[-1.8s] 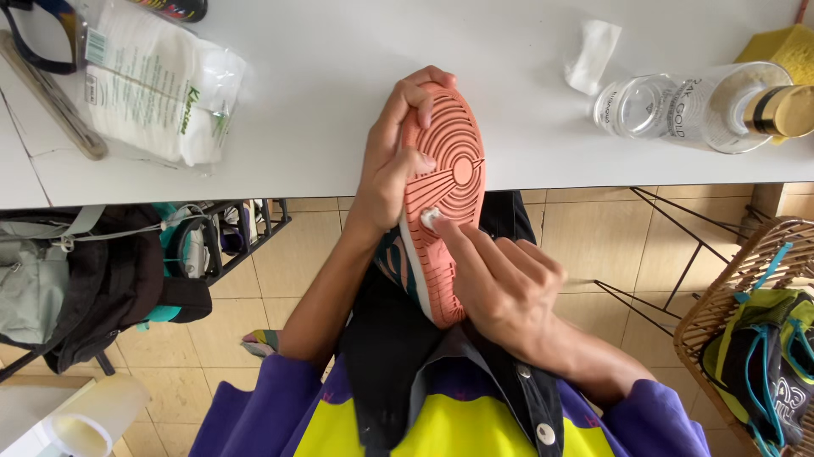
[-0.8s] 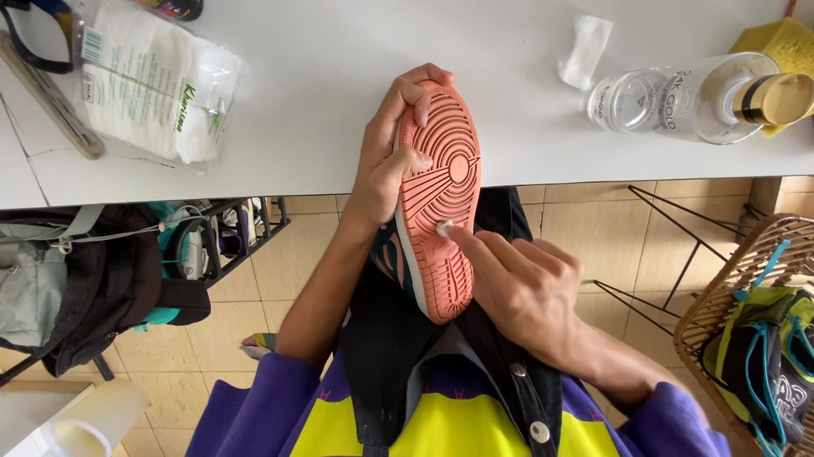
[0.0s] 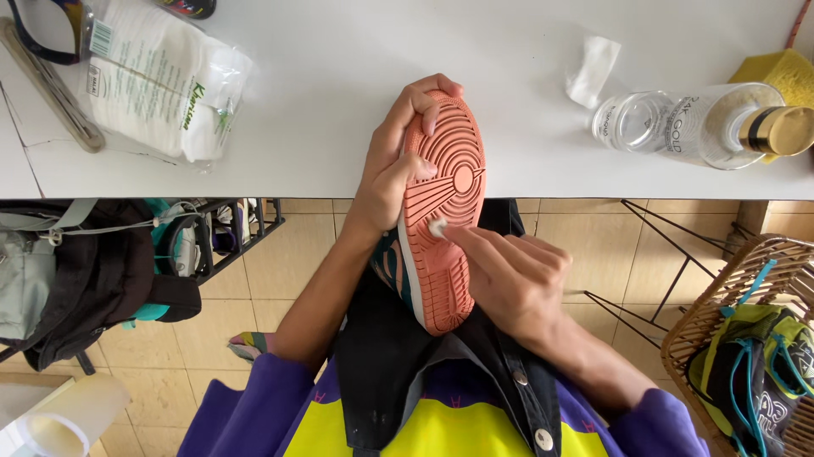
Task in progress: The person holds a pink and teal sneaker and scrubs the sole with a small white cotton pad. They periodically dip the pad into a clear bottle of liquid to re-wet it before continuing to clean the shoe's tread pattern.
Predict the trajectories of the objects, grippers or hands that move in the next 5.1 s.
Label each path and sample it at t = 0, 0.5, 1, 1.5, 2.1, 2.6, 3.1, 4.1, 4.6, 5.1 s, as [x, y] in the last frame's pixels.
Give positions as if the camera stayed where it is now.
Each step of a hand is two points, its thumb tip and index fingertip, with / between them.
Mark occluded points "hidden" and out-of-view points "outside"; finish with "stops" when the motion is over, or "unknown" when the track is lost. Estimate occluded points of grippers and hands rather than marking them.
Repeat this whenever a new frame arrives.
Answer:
small white cotton pad: [438, 227] [430, 217] [443, 234] [431, 229] [435, 226] [450, 232] [473, 238] [432, 218] [434, 219] [450, 223]
left hand: [426, 166]/[425, 138] [422, 164]/[423, 135] [436, 163]/[430, 138] [427, 160]/[426, 135] [419, 161]/[419, 134] [420, 162]/[419, 136] [425, 174]/[436, 140] [432, 162]/[463, 109] [432, 160]/[438, 135] [433, 163]/[433, 137]
right hand: [475, 229]/[443, 233] [473, 224]/[437, 223] [483, 248]/[454, 244] [476, 246]/[440, 237] [460, 232]/[445, 233] [489, 243]/[450, 235] [511, 241]/[486, 238] [475, 224]/[440, 222] [473, 225]/[444, 222] [473, 228]/[462, 221]

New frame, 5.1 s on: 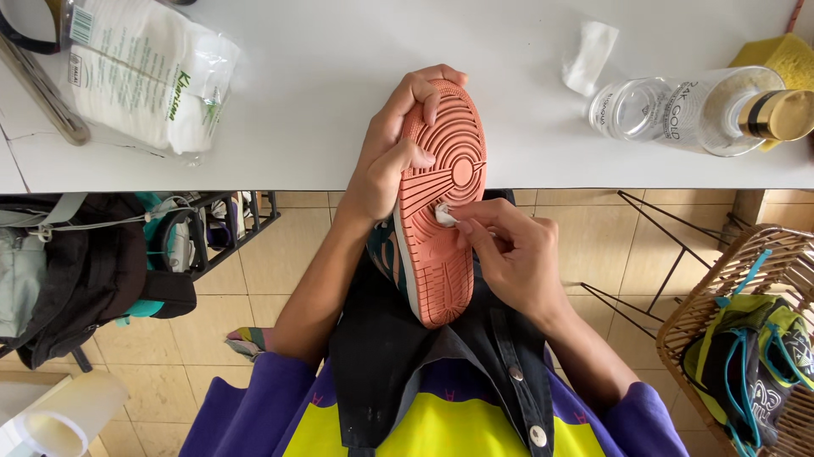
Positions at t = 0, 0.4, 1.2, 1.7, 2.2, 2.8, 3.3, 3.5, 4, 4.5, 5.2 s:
pink and teal sneaker: [438, 203] [441, 199] [440, 207] [442, 199] [439, 197] [443, 205] [365, 226] [358, 231] [406, 326] [354, 349] [406, 263]
small white cotton pad: [444, 215] [429, 208] [469, 220] [449, 222] [430, 208] [476, 227] [531, 245] [560, 190] [526, 80] [450, 254] [473, 255]
left hand: [425, 153]/[425, 126] [424, 150]/[431, 120] [427, 157]/[429, 129] [427, 155]/[428, 124] [428, 152]/[431, 121] [442, 162]/[447, 125] [251, 218]/[197, 186] [240, 260]/[191, 254] [362, 286]/[397, 171] [397, 168]/[396, 149] [360, 118]/[426, 120]
right hand: [467, 219]/[456, 212] [470, 215]/[438, 210] [492, 223]/[475, 216] [474, 224]/[459, 218] [474, 221]/[440, 212] [518, 222]/[482, 231] [540, 243]/[541, 242] [570, 199]/[562, 199] [530, 99]/[524, 81] [453, 255]/[456, 247] [483, 257]/[474, 245]

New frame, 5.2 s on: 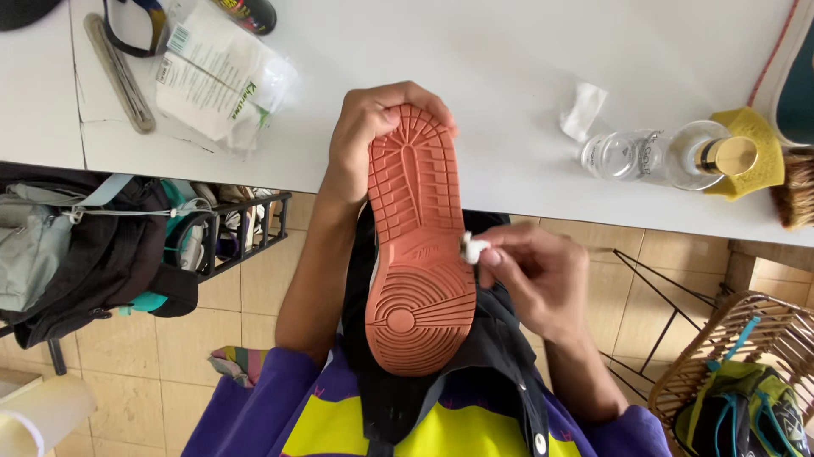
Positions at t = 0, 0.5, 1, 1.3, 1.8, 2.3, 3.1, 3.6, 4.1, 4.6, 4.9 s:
pink and teal sneaker: [418, 241] [457, 235] [450, 234] [444, 235] [447, 232] [444, 233] [448, 228] [444, 227] stops
small white cotton pad: [474, 249] [492, 281] [459, 260] [435, 261] [456, 259] [437, 261] [486, 282] [458, 255] [438, 254] [481, 271] [486, 269]
left hand: [398, 117]/[447, 128] [467, 99]/[504, 132] [466, 104]/[499, 137] [460, 105]/[496, 139] [456, 103]/[495, 132] [449, 102]/[490, 132] [444, 97]/[487, 120] [437, 98]/[480, 120] [434, 99]/[476, 122] [428, 98]/[468, 116] [430, 101]/[469, 115]
right hand: [483, 251]/[476, 241] [510, 289]/[512, 289] [490, 259]/[475, 268] [452, 270]/[451, 266] [473, 260]/[471, 268] [452, 266]/[446, 266] [507, 292]/[505, 293] [519, 274]/[466, 258] [457, 252]/[449, 256] [499, 280]/[497, 282] [499, 279]/[503, 292]

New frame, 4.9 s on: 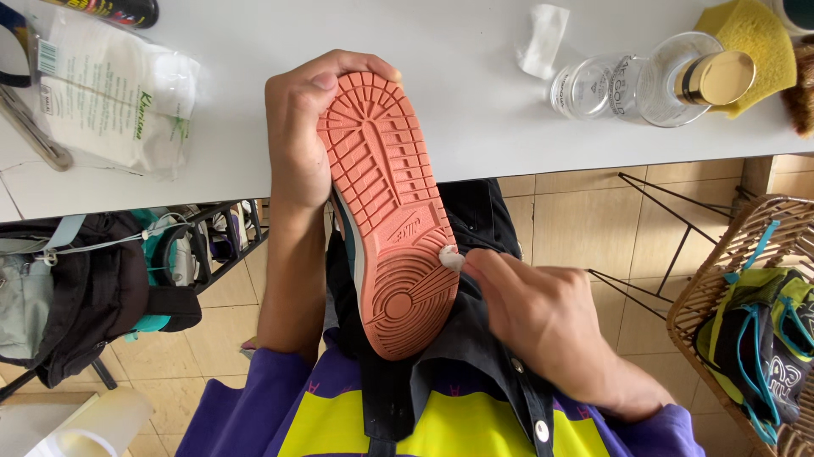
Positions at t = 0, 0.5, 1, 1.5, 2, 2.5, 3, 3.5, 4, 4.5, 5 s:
small white cotton pad: [452, 258] [412, 244] [465, 179] [504, 161] [513, 164] [537, 160] [552, 145] [552, 129] [536, 121] [537, 130] [527, 150]
clear plastic bottle: [639, 84] [639, 84] [639, 84] [639, 84] [639, 84] [639, 84] [639, 84] [639, 84] [619, 126] [658, 124] [615, 139]
gold bottle cap: [721, 79] [721, 79] [721, 79] [721, 79] [721, 79] [721, 79] [632, 169] [748, 77] stops
thin metal stick: hidden hidden hidden hidden hidden [554, 92] [633, 106] stops
left hand: [329, 82]/[392, 85] [307, 82]/[374, 75] [445, 89]/[472, 86] [503, 180]/[503, 166] [517, 168]/[512, 152] [542, 175]/[547, 150] [558, 164]/[554, 135] [554, 148]/[551, 122] [536, 142]/[532, 113] [538, 151]/[529, 111] [546, 162]/[539, 140]
right hand: [467, 267]/[474, 279] [432, 249]/[444, 264] [483, 182]/[467, 191] [521, 169]/[504, 176] [529, 176]/[514, 160] [550, 156]/[542, 138] [602, 151]/[647, 149] [568, 147]/[579, 158] [600, 125]/[675, 77] [614, 138]/[587, 100] [589, 137]/[616, 111]

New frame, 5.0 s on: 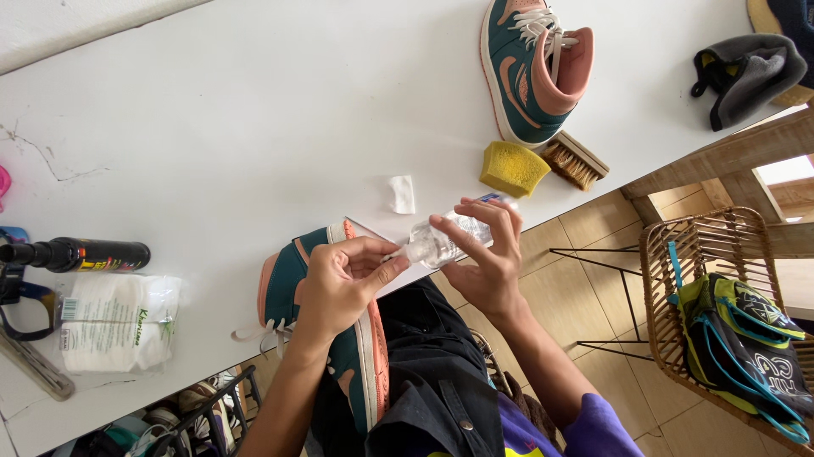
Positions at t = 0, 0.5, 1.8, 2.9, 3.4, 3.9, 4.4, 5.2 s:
small white cotton pad: [397, 258] [410, 268] [406, 264] [383, 263] [366, 269] [369, 285] [382, 285] [388, 294]
clear plastic bottle: [458, 234] [461, 198] stops
thin metal stick: [370, 231] [370, 231] [374, 231] [407, 259] [364, 279] hidden hidden hidden
left hand: [409, 261]/[403, 250] [419, 270]/[417, 267] [407, 273]/[398, 260] [376, 273]/[365, 263] [367, 281]/[362, 266] [364, 287]/[361, 277] [384, 292]/[378, 281] [365, 253]/[337, 227]
right hand: [440, 238]/[435, 221] [440, 216]/[520, 185] [414, 264]/[397, 235] [386, 270]/[393, 262] [388, 273]/[375, 268] [385, 278]/[376, 283] [389, 286]/[387, 293] [386, 292]/[381, 290]

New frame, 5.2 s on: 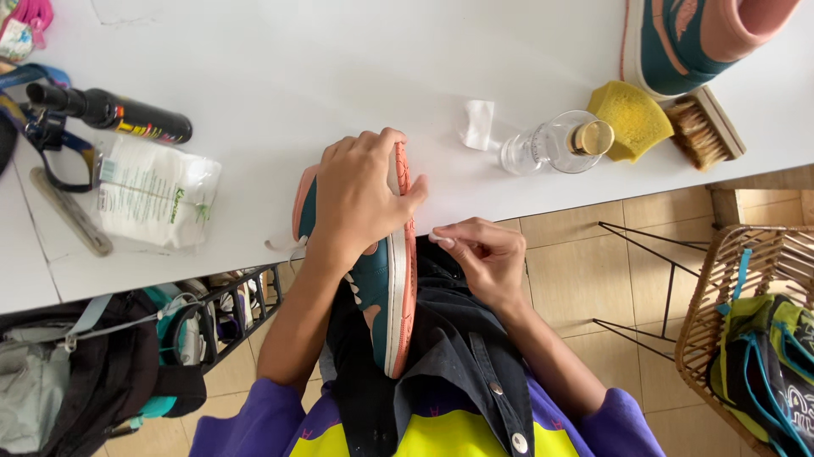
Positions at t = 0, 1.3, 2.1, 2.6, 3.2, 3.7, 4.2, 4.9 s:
pink and teal sneaker: [375, 256] [344, 257] [342, 256] [339, 272] [329, 266] [333, 264] stops
small white cotton pad: [439, 237] [415, 192] [403, 181] [366, 253] [343, 277] [339, 293] [358, 261] [343, 274]
left hand: [424, 184]/[399, 147] [276, 317]/[262, 280] [354, 197]/[336, 129] [315, 229]/[312, 191] [302, 225]/[298, 190] [310, 224]/[307, 192] stops
right hand: [437, 234]/[433, 231] [422, 191]/[415, 181] [407, 191]/[403, 175] [364, 255]/[358, 247] [362, 273]/[347, 278] [359, 288]/[344, 291] [380, 262]/[365, 258] [377, 274]/[350, 276]

